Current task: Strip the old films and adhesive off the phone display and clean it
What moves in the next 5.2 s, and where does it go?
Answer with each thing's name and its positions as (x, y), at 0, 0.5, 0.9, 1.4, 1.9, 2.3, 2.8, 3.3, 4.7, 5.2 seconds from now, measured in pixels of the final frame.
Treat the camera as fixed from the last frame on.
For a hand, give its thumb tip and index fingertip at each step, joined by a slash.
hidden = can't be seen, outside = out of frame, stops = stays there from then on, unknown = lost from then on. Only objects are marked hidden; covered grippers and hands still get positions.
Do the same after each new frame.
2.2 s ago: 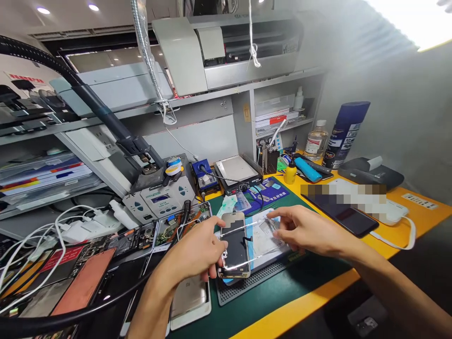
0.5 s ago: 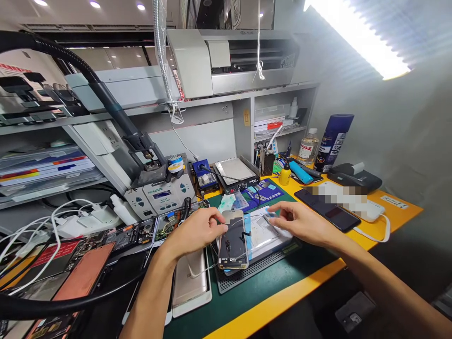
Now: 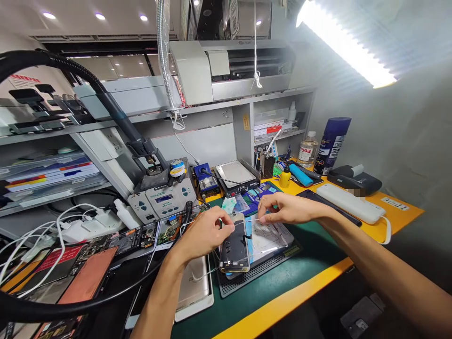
thin frame-shaped adhesive film: (251, 239) (255, 224) (251, 218) (250, 213) (250, 211) (251, 211) (249, 207) (236, 193) hidden hidden
left hand: (234, 227)/(233, 230) (240, 219)/(237, 223) (239, 214)/(239, 219) (238, 215)/(242, 216) (237, 217)/(243, 218) (240, 220)/(248, 217) (237, 212)/(242, 215) (222, 203)/(226, 205) (213, 201)/(219, 206) (214, 203)/(219, 207)
right hand: (261, 223)/(261, 224) (260, 210)/(268, 215) (260, 213)/(261, 218) (260, 210)/(257, 213) (264, 213)/(259, 213) (263, 212)/(257, 211) (258, 206)/(252, 204) (244, 196)/(241, 197) unknown

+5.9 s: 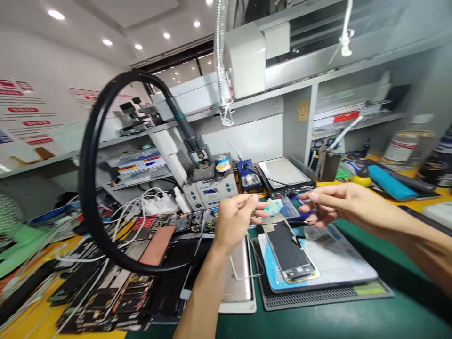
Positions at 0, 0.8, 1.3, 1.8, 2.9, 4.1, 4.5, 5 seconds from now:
thin frame-shaped adhesive film: (305, 209) (309, 207) (313, 206) (314, 204) (308, 205) (316, 257) (315, 262) (302, 247)
left hand: (260, 196)/(265, 199) (263, 199)/(262, 202) (268, 207)/(270, 209) (269, 208)/(271, 216) (258, 199)/(261, 206) (286, 215)/(286, 214) (296, 223)/(297, 225) (291, 213)/(292, 224)
right hand: (313, 193)/(302, 203) (307, 199)/(306, 200) (313, 194)/(312, 196) (315, 195)/(312, 195) (306, 204)/(320, 208) (313, 231)/(319, 247) (311, 234)/(310, 244) (305, 215)/(307, 230)

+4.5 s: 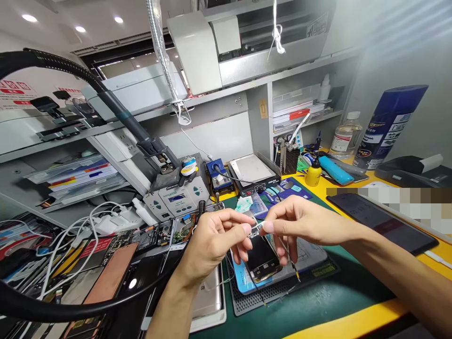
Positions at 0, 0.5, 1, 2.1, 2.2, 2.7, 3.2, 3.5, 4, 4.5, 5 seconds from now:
thin frame-shaped adhesive film: (270, 262) (259, 247) (259, 247) (258, 248) (259, 248) (265, 254) (271, 251) (271, 250) (270, 250) (270, 248) (267, 246)
left hand: (253, 224)/(256, 224) (249, 214)/(251, 224) (249, 213)/(249, 235) (253, 211)/(255, 218) (253, 211)/(254, 217) (253, 214)/(255, 229) (254, 212)/(257, 226) (265, 217)/(262, 223) (263, 219)/(262, 234) (258, 215)/(260, 229) (256, 214)/(264, 229)
right hand: (265, 234)/(267, 243) (260, 215)/(265, 228) (257, 218)/(256, 222) (257, 216)/(258, 221) (256, 218)/(259, 224) (258, 219)/(254, 222) (264, 217)/(258, 217) (265, 217)/(264, 221) (262, 219)/(263, 222) (265, 214)/(264, 221) (270, 212)/(265, 215)

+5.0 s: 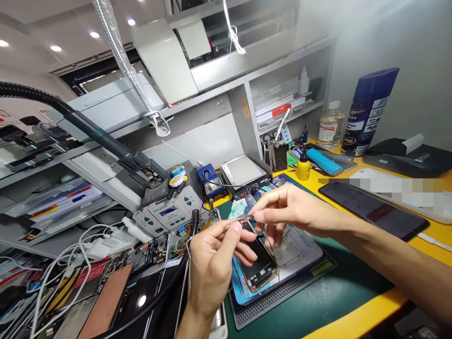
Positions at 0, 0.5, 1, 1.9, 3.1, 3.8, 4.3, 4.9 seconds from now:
thin frame-shaped adhesive film: (256, 255) (251, 262) (245, 237) (245, 228) (245, 244) (246, 225) (248, 227) (245, 225)
left hand: (242, 222)/(253, 236) (237, 224)/(250, 247) (236, 223)/(237, 218) (237, 226)/(240, 225) (240, 224)/(247, 240) (236, 237)/(248, 232) (235, 238)/(249, 238) (234, 232)/(243, 232)
right hand: (255, 219)/(252, 221) (261, 224)/(253, 223) (257, 224)/(255, 226) (252, 223)/(250, 230) (246, 240)/(251, 251) (261, 225)/(253, 226) (265, 225)/(254, 228) (261, 222)/(253, 227)

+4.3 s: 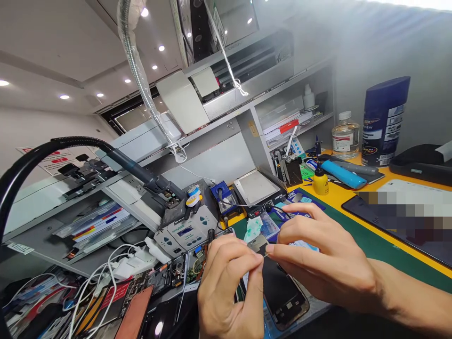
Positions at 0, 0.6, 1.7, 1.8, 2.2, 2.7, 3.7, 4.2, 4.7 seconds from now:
thin frame-shaped adhesive film: (264, 253) (261, 250) (258, 258) (257, 259) (259, 258) (260, 253) (292, 252) (284, 269) (283, 262)
thin white adhesive strip loop: hidden hidden hidden hidden hidden hidden (233, 311) (218, 286) (239, 254)
left hand: (252, 264)/(266, 266) (251, 258)/(260, 259) (245, 267)/(251, 267) (246, 267)/(251, 265) (250, 272)/(258, 272) (247, 271)/(255, 272) (220, 254)/(217, 250) (197, 251)/(201, 253) (203, 246)/(204, 250)
right hand: (282, 251)/(271, 255) (277, 247)/(270, 253) (272, 254)/(267, 257) (273, 252)/(268, 257) (271, 248)/(267, 252) (273, 243)/(266, 244) (271, 237)/(281, 242) (267, 255)/(266, 256) (262, 257)/(272, 255)

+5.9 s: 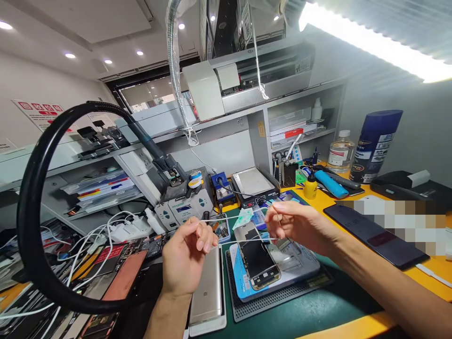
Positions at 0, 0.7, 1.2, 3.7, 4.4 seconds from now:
thin frame-shaped adhesive film: (277, 230) (271, 223) (238, 306) hidden hidden
thin white adhesive strip loop: (240, 229) (240, 243) outside hidden hidden
clear protective film sheet: (288, 257) (288, 257) (288, 257) (288, 257) (274, 240)
left hand: (200, 221)/(198, 237) (195, 215)/(199, 234) outside outside (245, 223)/(248, 222)
right hand: (271, 203)/(270, 223) (276, 189)/(273, 212) (245, 271)/(268, 301) (319, 255)/(318, 262) (283, 228)/(283, 230)

